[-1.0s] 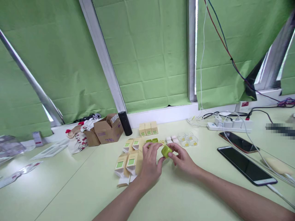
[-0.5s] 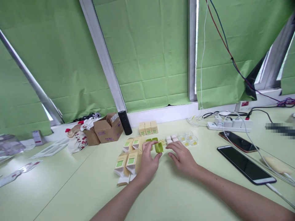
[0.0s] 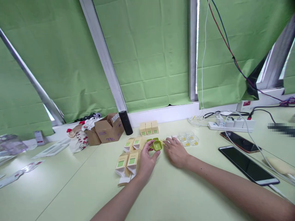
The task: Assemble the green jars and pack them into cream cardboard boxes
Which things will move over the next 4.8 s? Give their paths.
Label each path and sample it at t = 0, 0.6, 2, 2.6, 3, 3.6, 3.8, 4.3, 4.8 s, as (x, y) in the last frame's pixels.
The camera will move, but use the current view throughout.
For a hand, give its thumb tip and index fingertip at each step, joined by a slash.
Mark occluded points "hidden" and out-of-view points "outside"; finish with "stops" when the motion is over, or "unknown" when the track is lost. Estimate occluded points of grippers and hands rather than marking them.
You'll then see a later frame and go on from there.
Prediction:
green square jar lid: (157, 145) (157, 145) (162, 148) (164, 151) (165, 152) (166, 153) (165, 154) (165, 154) (164, 150)
small yellow ring pin: hidden hidden (171, 144) (170, 149) (167, 151) hidden hidden hidden hidden
left hand: (159, 150)/(155, 141) (160, 150)/(154, 141) (164, 152)/(160, 143) (165, 156)/(164, 146) (166, 158)/(166, 147) (166, 159)/(167, 148) (166, 160)/(167, 148) (166, 160)/(167, 149) (164, 156)/(164, 144)
right hand: (169, 154)/(165, 150) (171, 154)/(167, 158) (172, 144)/(172, 143) (171, 150)/(168, 149) (173, 151)/(168, 151) (172, 152)/(169, 155) (172, 152)/(169, 155) (172, 152)/(168, 156) (172, 156)/(165, 144)

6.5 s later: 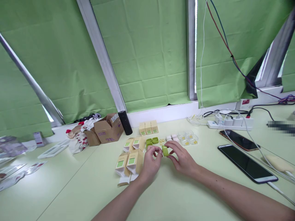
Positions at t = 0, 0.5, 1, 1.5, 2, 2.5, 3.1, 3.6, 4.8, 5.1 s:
green square jar lid: (165, 152) (166, 151) (166, 151) (166, 150) (167, 150) (167, 150) (165, 150) (165, 150) (166, 148) (167, 146)
left hand: (161, 150)/(162, 155) (161, 150)/(161, 155) (160, 150)/(160, 154) (160, 150)/(160, 155) (159, 149)/(158, 155) (162, 155)/(162, 145) (164, 156)/(164, 145) (163, 155)/(164, 146) (163, 156)/(162, 144) (161, 155)/(161, 144)
right hand: (170, 155)/(164, 146) (171, 154)/(164, 145) (171, 154)/(165, 145) (171, 154)/(165, 144) (171, 154)/(165, 144) (171, 154)/(165, 143) (170, 154)/(164, 151) (170, 154)/(163, 151) (170, 154)/(165, 149) (170, 146)/(169, 149)

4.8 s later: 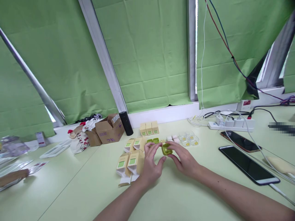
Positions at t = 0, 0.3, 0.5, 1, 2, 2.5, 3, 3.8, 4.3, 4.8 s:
green square jar lid: (166, 149) (168, 146) (168, 148) (167, 154) (160, 147) (157, 146) (158, 147) (158, 147) (161, 149) (162, 150)
small yellow ring pin: hidden hidden (166, 154) (164, 154) (160, 148) (157, 146) (158, 147) (158, 147) (158, 150) (158, 152)
white cylindrical insert: hidden hidden hidden (170, 142) (168, 140) (167, 138) (168, 143) (167, 144) (166, 147) (166, 149)
left hand: (164, 156)/(163, 144) (162, 155)/(162, 144) (162, 157)/(165, 145) (164, 158)/(167, 149) (164, 154)/(157, 143) (161, 152)/(154, 142) (162, 152)/(156, 143) (162, 153)/(157, 143) (163, 155)/(160, 145) (166, 156)/(162, 146)
right hand: (171, 154)/(166, 150) (170, 146)/(169, 149) (171, 145)/(171, 150) (171, 146)/(171, 154) (174, 144)/(171, 142) (167, 139)/(167, 140) (170, 145)/(170, 143) (169, 148)/(167, 142) (167, 148)/(167, 147) (167, 148)/(167, 151)

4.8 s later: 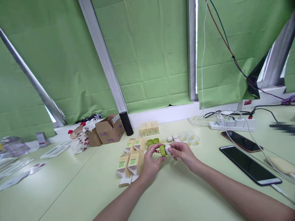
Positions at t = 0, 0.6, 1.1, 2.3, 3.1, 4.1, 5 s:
left hand: (166, 156)/(163, 146) (166, 158)/(164, 147) (167, 156)/(163, 146) (166, 151)/(165, 143) (165, 152)/(164, 142) (163, 151)/(163, 143) (168, 153)/(165, 144)
right hand: (167, 148)/(168, 151) (167, 147)/(167, 152) (167, 147)/(167, 153) (169, 155)/(161, 147) (169, 155)/(161, 147) (168, 155)/(162, 150) (169, 156)/(161, 147)

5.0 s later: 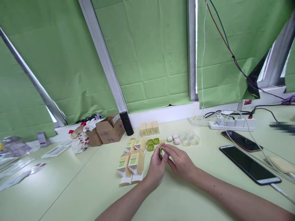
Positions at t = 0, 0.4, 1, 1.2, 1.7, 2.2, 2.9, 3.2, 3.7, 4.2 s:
green square jar lid: (160, 152) (161, 152) (161, 149) (162, 148) (163, 147) (166, 148) (162, 146) (156, 144) (155, 144) (153, 143)
small yellow ring pin: hidden hidden hidden hidden hidden hidden (159, 145) (154, 141) (152, 141) (151, 141)
white cylindrical insert: (163, 153) (163, 153) (162, 150) (162, 150) (164, 147) (166, 143) (163, 145) (161, 146) (160, 144) (158, 144)
clear jar with yellow label: (187, 143) (187, 143) (187, 143) (187, 143) (187, 143) (187, 143) (187, 143) (182, 146) (176, 151) (169, 156)
left hand: (167, 152)/(164, 143) (167, 152)/(166, 146) (164, 149)/(161, 141) (164, 150)/(160, 140) (165, 151)/(162, 141) (159, 153)/(166, 145) (163, 151)/(160, 143) (159, 144)/(159, 144) (156, 143)/(159, 147) (156, 143)/(158, 146)
right hand: (169, 156)/(161, 147) (168, 155)/(160, 148) (167, 156)/(164, 144) (168, 155)/(164, 144) (169, 152)/(166, 143) (169, 145)/(167, 143) (170, 145)/(168, 151) (181, 143)/(179, 143) (188, 148)/(185, 148) (175, 161)/(169, 155)

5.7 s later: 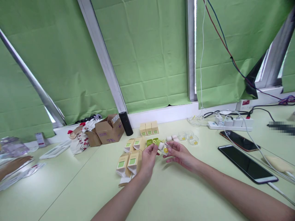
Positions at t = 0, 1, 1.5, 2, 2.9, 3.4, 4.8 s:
green square jar lid: (157, 144) (161, 147) (162, 147) (164, 146) (166, 145) (164, 145) (163, 154)
small yellow ring pin: (154, 141) (158, 143) (160, 143) (163, 141) hidden hidden (163, 151)
clear jar with yellow label: (166, 150) (165, 153) (165, 153) (165, 151) (168, 148) (168, 145) (164, 158)
left hand: (158, 144)/(160, 146) (162, 148)/(162, 144) (163, 149)/(160, 143) (167, 153)/(161, 144) (165, 152)/(161, 144) (165, 151)/(160, 143) (163, 159)/(164, 151)
right hand: (168, 148)/(167, 146) (168, 153)/(166, 146) (166, 155)/(166, 144) (168, 152)/(166, 143) (171, 147)/(167, 141) (172, 146)/(169, 139) (174, 145)/(174, 141)

